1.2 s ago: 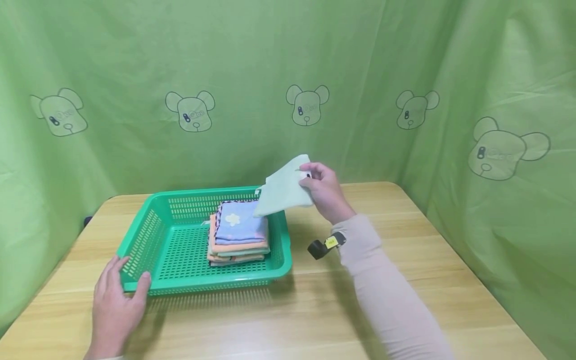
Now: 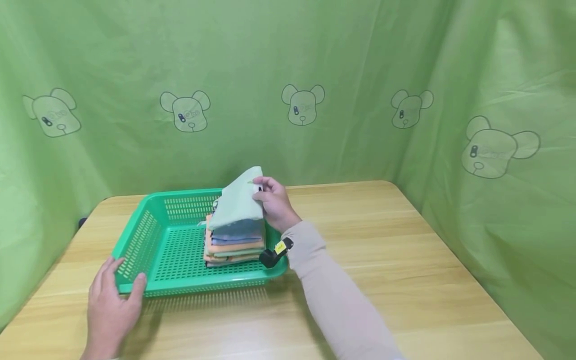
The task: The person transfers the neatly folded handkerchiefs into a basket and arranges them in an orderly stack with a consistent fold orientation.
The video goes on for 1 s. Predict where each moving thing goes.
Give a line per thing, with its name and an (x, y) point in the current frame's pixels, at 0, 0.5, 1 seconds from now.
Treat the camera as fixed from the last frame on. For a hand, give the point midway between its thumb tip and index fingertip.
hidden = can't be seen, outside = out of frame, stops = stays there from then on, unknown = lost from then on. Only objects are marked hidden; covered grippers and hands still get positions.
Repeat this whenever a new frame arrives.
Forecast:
folded pale green handkerchief: (238, 201) (232, 217) (232, 218)
right hand: (268, 189) (266, 210) (267, 210)

